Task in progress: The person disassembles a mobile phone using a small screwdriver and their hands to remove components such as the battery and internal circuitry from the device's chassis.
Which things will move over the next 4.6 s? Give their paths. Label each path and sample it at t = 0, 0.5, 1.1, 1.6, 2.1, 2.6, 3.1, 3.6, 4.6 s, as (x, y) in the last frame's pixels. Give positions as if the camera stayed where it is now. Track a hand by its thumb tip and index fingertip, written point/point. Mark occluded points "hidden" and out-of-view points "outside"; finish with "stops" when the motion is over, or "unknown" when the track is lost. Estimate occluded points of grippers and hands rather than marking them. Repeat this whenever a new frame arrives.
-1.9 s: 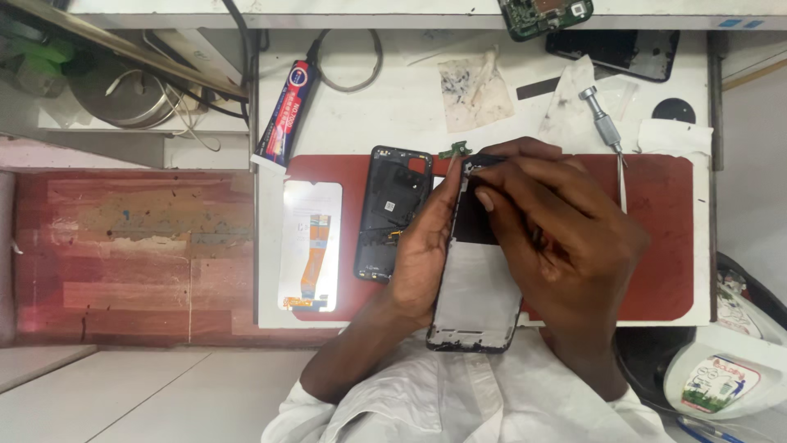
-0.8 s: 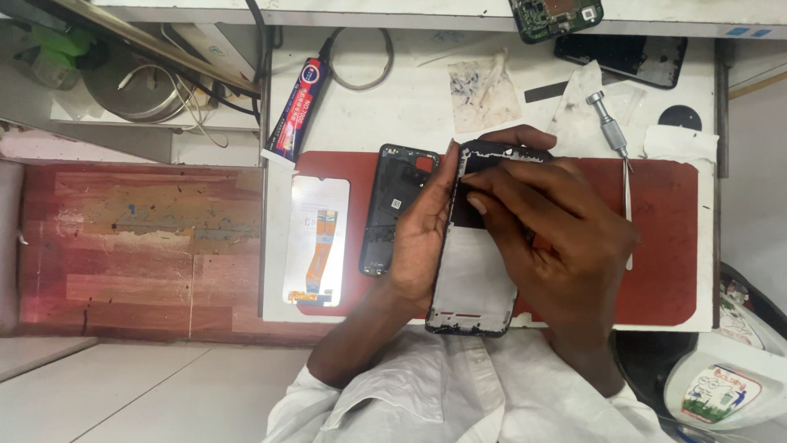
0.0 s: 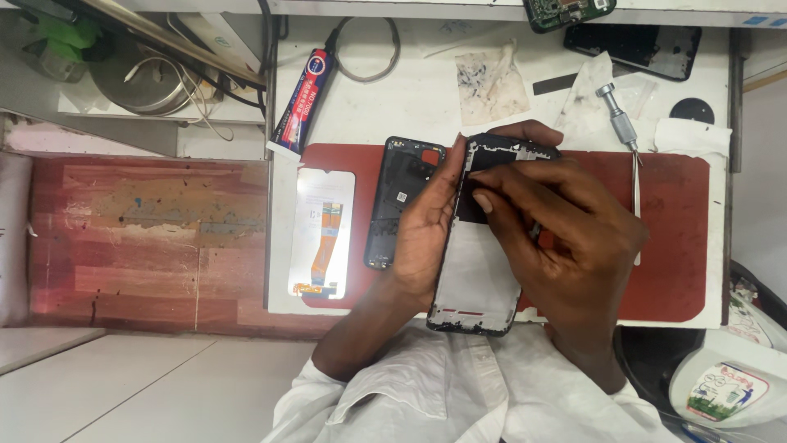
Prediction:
black and silver phone chassis: (489, 235) (489, 232) (482, 225) (471, 212) (472, 204) (477, 196) (484, 168) (495, 166) (498, 169)
small dark scraper blade: hidden hidden hidden hidden (439, 207) (431, 204) (477, 195) (456, 182) (462, 191)
left hand: (444, 161)/(495, 150) (439, 162)/(479, 135) (432, 160)/(479, 155) (418, 126)/(484, 134) (414, 123)/(477, 124) (424, 112)/(490, 119) (417, 118)/(506, 114) (432, 144)/(493, 141) (428, 145)/(489, 144)
right hand: (484, 192)/(495, 166) (474, 202)/(474, 181) (460, 238)/(457, 212) (449, 254)/(445, 228) (455, 222)/(456, 195) (443, 215)/(449, 183) (484, 206)/(494, 191) (468, 194)/(477, 169) (476, 197)/(480, 178)

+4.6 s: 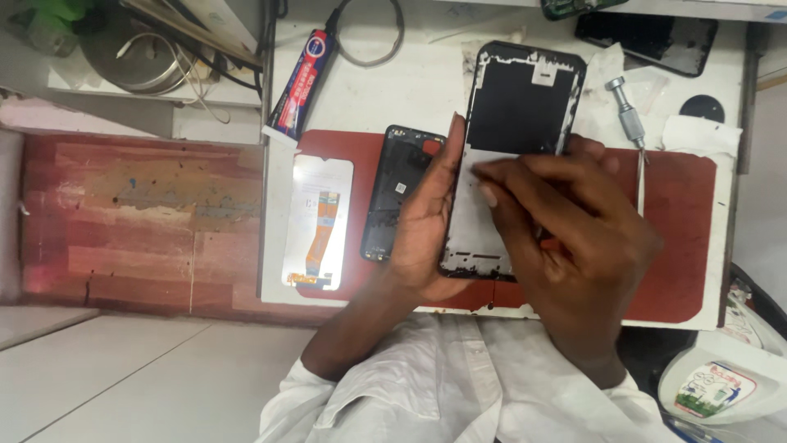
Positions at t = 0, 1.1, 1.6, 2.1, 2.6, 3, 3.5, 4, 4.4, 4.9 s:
black and silver phone chassis: (514, 159) (496, 146) (477, 146) (413, 129) (362, 168) (357, 173) (347, 190) (344, 204) (350, 211) (354, 207)
metal tweezers: (641, 197) (641, 197) (641, 197) (641, 197) (649, 204) (652, 209) (512, 198) (500, 191) (506, 185) (497, 164)
small dark scraper blade: (476, 180) (450, 187) (504, 178) (548, 189) (593, 200) stops
left hand: (440, 130)/(506, 131) (429, 111)/(530, 119) (410, 105)/(520, 112) (362, 124)/(427, 69) (410, 141)/(440, 77) (457, 137)/(458, 40) (448, 144)/(433, 52) (445, 152)/(440, 61) (455, 152)/(454, 68) (454, 157)/(457, 76)
right hand: (491, 187)/(498, 166) (470, 201)/(472, 176) (508, 189)/(515, 165) (597, 210)/(595, 190) (648, 210)/(663, 208) (655, 225)/(642, 212) (505, 232)/(513, 211) (494, 222)/(504, 201) (498, 215)/(504, 200) (502, 199)/(490, 192)

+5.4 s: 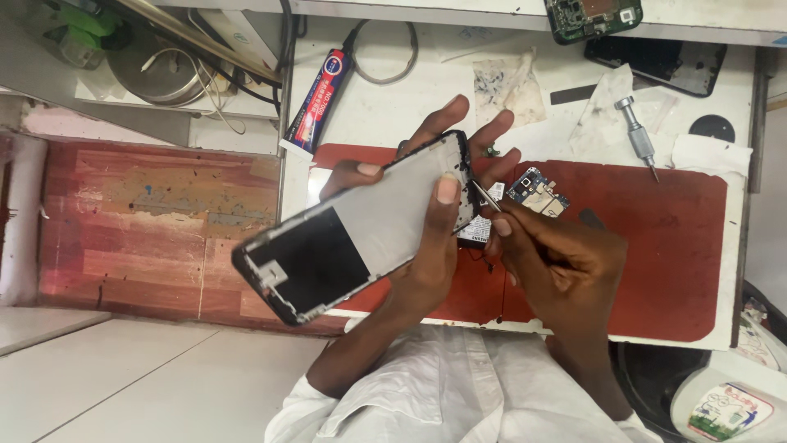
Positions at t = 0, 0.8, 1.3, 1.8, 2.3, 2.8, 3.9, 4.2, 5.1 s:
black and silver phone chassis: (357, 226) (370, 189) (377, 175) (374, 209) (359, 213) (391, 232) (258, 184) (272, 181) (359, 176)
metal tweezers: (488, 199) (501, 207) (560, 208) (535, 205) (516, 206) (537, 220) hidden hidden (677, 191)
left hand: (453, 183)/(459, 115) (447, 163)/(465, 98) (427, 163)/(393, 105) (503, 210)/(466, 164) (483, 203)/(447, 156) (493, 228)/(472, 189) (264, 171)/(284, 137) (273, 168)/(301, 141) (415, 179)/(390, 113)
right hand: (503, 218)/(496, 198) (512, 220)/(502, 205) (560, 219)/(541, 215) (536, 217)/(520, 208) (518, 218)/(504, 209) (510, 224)/(510, 211) (696, 296)/(702, 297) (724, 298)/(729, 299) (691, 201)/(686, 181)

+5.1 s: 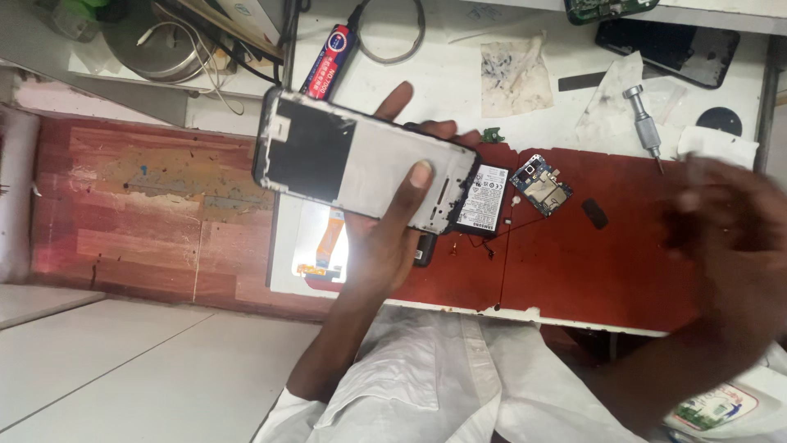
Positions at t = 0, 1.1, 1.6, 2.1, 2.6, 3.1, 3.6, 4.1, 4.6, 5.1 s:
black and silver phone chassis: (365, 161) (340, 209) (341, 218) (339, 224) (342, 224) (351, 186) (337, 180) (358, 206) (366, 205) (361, 223)
metal tweezers: (692, 185) (459, 201) (462, 195) (465, 205) (455, 191) (460, 195) (527, 198) (510, 200) (506, 215) (576, 217)
left hand: (423, 166)/(398, 96) (423, 173)/(409, 117) (423, 176)/(414, 122) (423, 180)/(417, 125) (421, 183)/(420, 130) (396, 169)/(393, 115) (384, 159)/(359, 117) (476, 203)/(444, 143) (493, 212)/(477, 159) (493, 221)/(482, 177)
right hand: (699, 196)/(695, 176) (461, 220)/(471, 203) (460, 215)/(466, 195) (459, 219)/(465, 204) (465, 212)/(461, 199) (466, 213)/(463, 213) (524, 210)/(522, 215) (508, 213)/(517, 202) (505, 227)/(509, 213) (533, 228)/(538, 210)

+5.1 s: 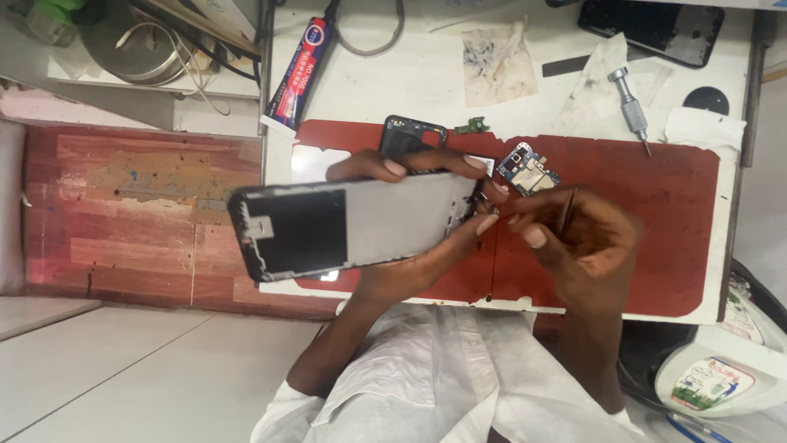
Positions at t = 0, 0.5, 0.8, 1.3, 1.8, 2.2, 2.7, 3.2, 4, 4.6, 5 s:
black and silver phone chassis: (350, 225) (435, 280) (323, 206) (300, 200) (339, 220) (337, 219) (338, 221) (343, 232) (340, 214) (360, 173) (365, 172)
metal tweezers: (567, 212) (574, 211) (708, 183) (751, 153) (471, 198) (465, 199) (467, 198) (467, 195) (464, 188) (472, 201) (523, 184)
left hand: (483, 218)/(470, 175) (508, 232)/(501, 222) (457, 213)/(431, 159) (411, 172)/(357, 119) (434, 187)/(440, 131) (407, 189)/(421, 124) (425, 210)/(435, 125) (436, 211)/(437, 132) (432, 201)/(396, 160) (430, 177)/(403, 137) (432, 169)/(411, 136)
right hand: (525, 224)/(529, 205) (531, 210)/(536, 199) (674, 173)/(685, 179) (725, 183)/(735, 162) (474, 214)/(484, 197) (466, 217)/(475, 200) (464, 214)/(472, 207) (465, 207)/(471, 198) (473, 197)/(477, 186) (480, 209)/(482, 200) (532, 190)/(521, 200)

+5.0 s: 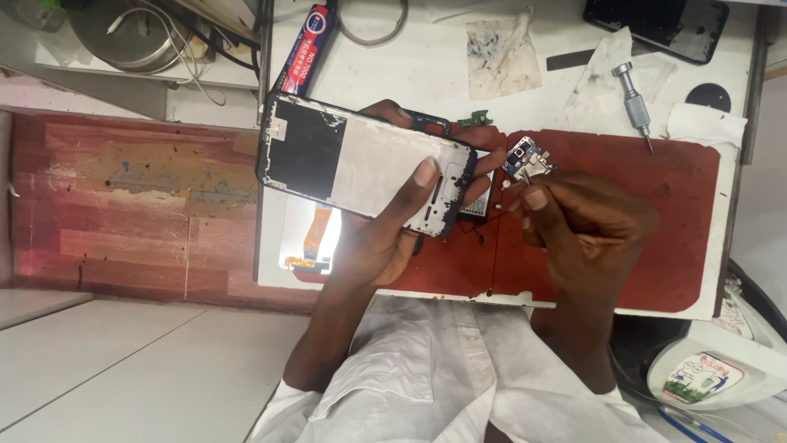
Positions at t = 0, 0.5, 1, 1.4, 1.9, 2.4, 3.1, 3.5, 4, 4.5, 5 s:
black and silver phone chassis: (365, 164) (353, 162) (373, 159) (369, 159) (371, 165) (381, 172) (362, 161) (427, 165) (474, 185) (497, 212) (496, 217)
metal tweezers: (526, 178) (732, 148) (707, 207) (716, 211) (737, 213) (696, 184) (653, 152) (677, 199) stops
small dark scraper blade: (586, 193) (586, 193) (586, 193) (586, 193) (586, 193) (586, 193) (586, 193) (581, 198) (555, 175) (512, 137) (503, 137)
left hand: (434, 162)/(413, 126) (433, 169)/(404, 123) (452, 164)/(438, 132) (445, 164)/(428, 132) (418, 191)/(420, 163) (474, 186)/(455, 143) (312, 159)/(430, 137) (401, 168)/(456, 170) (408, 141)/(476, 96) (448, 167)/(491, 123) (453, 186)/(489, 142)
right hand: (535, 184)/(523, 195) (728, 153)/(727, 158) (688, 183)/(698, 176) (692, 190)/(714, 177) (699, 172)/(712, 173) (614, 174)/(626, 172) (659, 172)/(670, 153) (571, 201)/(596, 184) (588, 179)/(611, 175) (516, 168)/(534, 142) (509, 153)/(524, 135)

